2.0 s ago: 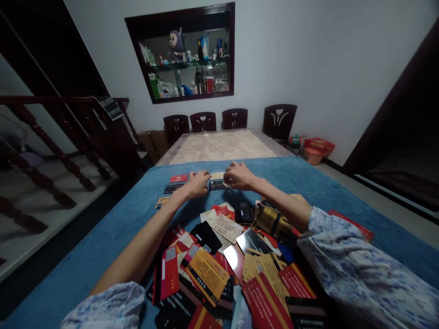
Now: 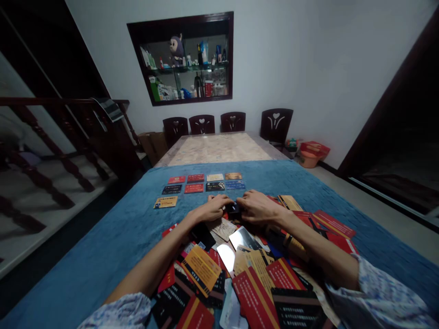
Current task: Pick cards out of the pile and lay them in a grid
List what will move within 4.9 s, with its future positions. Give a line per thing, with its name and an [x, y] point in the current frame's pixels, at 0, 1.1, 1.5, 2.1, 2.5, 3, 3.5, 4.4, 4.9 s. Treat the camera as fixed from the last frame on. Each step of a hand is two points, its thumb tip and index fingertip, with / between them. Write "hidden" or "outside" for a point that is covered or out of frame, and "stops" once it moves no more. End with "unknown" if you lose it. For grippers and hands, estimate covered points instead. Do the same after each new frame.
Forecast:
dark navy card: [233, 208] [231, 201] [231, 200] [233, 196] [233, 195] [226, 191] [202, 193] [189, 200] [190, 200]
left hand: [219, 210]/[235, 205] [218, 201]/[229, 198] [219, 201]/[229, 193] [220, 198]/[225, 190] [221, 197]/[225, 189] [213, 195]/[221, 186] [191, 201]/[199, 188] [179, 208]/[188, 200] [179, 207]/[189, 201]
right hand: [243, 214]/[241, 210] [243, 201]/[234, 194] [243, 199]/[235, 193] [244, 200]/[235, 189] [240, 200]/[235, 187] [237, 196]/[231, 182] [212, 200]/[209, 187] [198, 206]/[198, 198] [198, 206]/[199, 199]

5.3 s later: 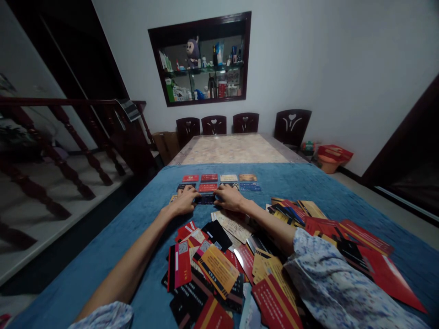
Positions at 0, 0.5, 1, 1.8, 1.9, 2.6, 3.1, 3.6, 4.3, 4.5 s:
cream printed card: [235, 228] [235, 228] [235, 228] [235, 228] [235, 228] [239, 224] [237, 219] [238, 218] stops
left hand: [193, 204]/[203, 200] [211, 210]/[212, 212] [220, 214]/[221, 213] [232, 213]/[233, 213] [232, 218]/[237, 216] [232, 229]/[239, 220] [237, 226]/[236, 221] [236, 226]/[237, 221] [229, 222]/[233, 222] [227, 223]/[234, 221]
right hand: [215, 203]/[213, 197] [228, 213]/[222, 209] [233, 215]/[228, 210] [238, 214]/[235, 211] [238, 214]/[236, 212] [244, 214]/[239, 211] [241, 231]/[241, 220] [246, 229]/[242, 220] [249, 225]/[243, 222] [247, 224]/[240, 219]

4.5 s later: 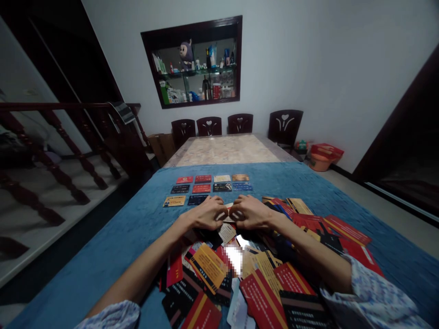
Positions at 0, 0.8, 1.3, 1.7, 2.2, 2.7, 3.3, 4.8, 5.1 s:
cream printed card: [229, 216] [231, 207] [231, 206] [233, 201] [239, 199] [236, 203] [229, 209] [227, 203] [227, 201]
left hand: [220, 223]/[226, 221] [217, 207]/[223, 211] [214, 210]/[222, 212] [214, 209]/[223, 212] [220, 201]/[224, 198] [225, 206]/[226, 206] [216, 214]/[220, 212] [217, 210]/[225, 200] [217, 207]/[224, 196]
right hand: [238, 223]/[232, 219] [244, 204]/[240, 207] [243, 208]/[238, 204] [244, 201]/[240, 197] [237, 195]/[236, 196] [231, 203]/[232, 201] [242, 208]/[237, 209] [241, 208]/[232, 197] [239, 208]/[231, 195]

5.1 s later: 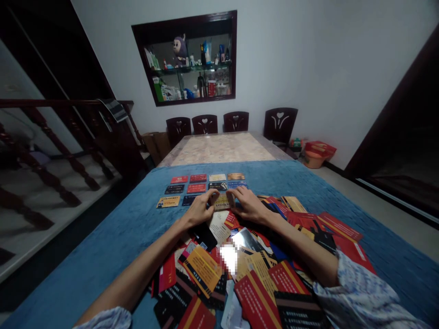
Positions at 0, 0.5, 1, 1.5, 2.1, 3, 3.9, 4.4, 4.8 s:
cream printed card: [222, 201] [222, 199] [220, 188] [217, 174] [216, 174] [217, 176] stops
left hand: [211, 207]/[219, 196] [215, 209]/[220, 194] [214, 198]/[217, 187] [210, 182]/[212, 179] [211, 181]/[211, 180] [210, 181]/[212, 182] [213, 185]/[221, 179] [225, 201]/[235, 191] [250, 217]/[259, 211]
right hand: [234, 207]/[226, 195] [232, 207]/[227, 194] [231, 197]/[227, 187] [226, 181]/[225, 177] [225, 179]/[224, 178] [225, 180]/[225, 180] [233, 176]/[229, 175] [251, 186]/[249, 189] [264, 201]/[261, 205]

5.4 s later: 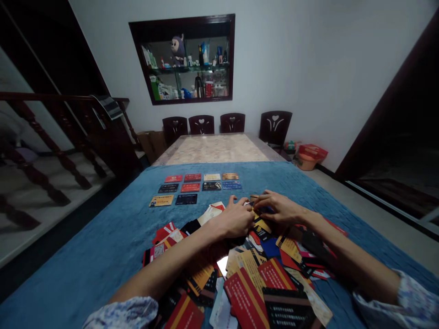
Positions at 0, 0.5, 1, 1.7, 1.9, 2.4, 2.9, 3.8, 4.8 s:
gold card with black stripe: [257, 216] [256, 215] [254, 213] [253, 207] [249, 204] [246, 202] [246, 201] [249, 201] [247, 192]
left hand: [253, 225]/[250, 226] [252, 225]/[245, 222] [245, 222]/[242, 221] [239, 207]/[242, 212] [236, 206]/[240, 212] [234, 205]/[244, 206] [234, 205]/[246, 203] [235, 205]/[245, 203] [234, 201]/[242, 186]
right hand: [260, 215]/[254, 215] [261, 221]/[254, 212] [262, 221]/[256, 213] [259, 207]/[252, 208] [258, 206]/[252, 205] [261, 204]/[250, 197] [261, 204]/[248, 195] [260, 206]/[250, 196] [255, 198]/[248, 186]

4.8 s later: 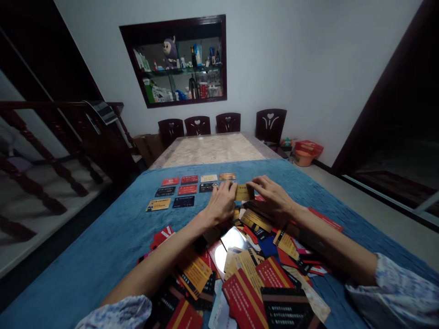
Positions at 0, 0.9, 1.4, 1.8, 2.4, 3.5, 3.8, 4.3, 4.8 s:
gold card with black stripe: [244, 192] [231, 173] [228, 173] stops
left hand: [231, 202]/[238, 187] [222, 181]/[225, 174] [221, 179]/[223, 177] [219, 180]/[221, 179] [219, 180]/[223, 180] [222, 188]/[231, 180] [223, 196]/[234, 187] [234, 209]/[244, 200] [248, 221]/[258, 214]
right hand: [252, 198]/[244, 186] [239, 179]/[235, 173] [236, 178]/[234, 176] [235, 179]/[233, 177] [235, 179]/[231, 178] [241, 177]/[235, 176] [248, 183]/[243, 184] [264, 201]/[259, 203] [265, 218]/[261, 212]

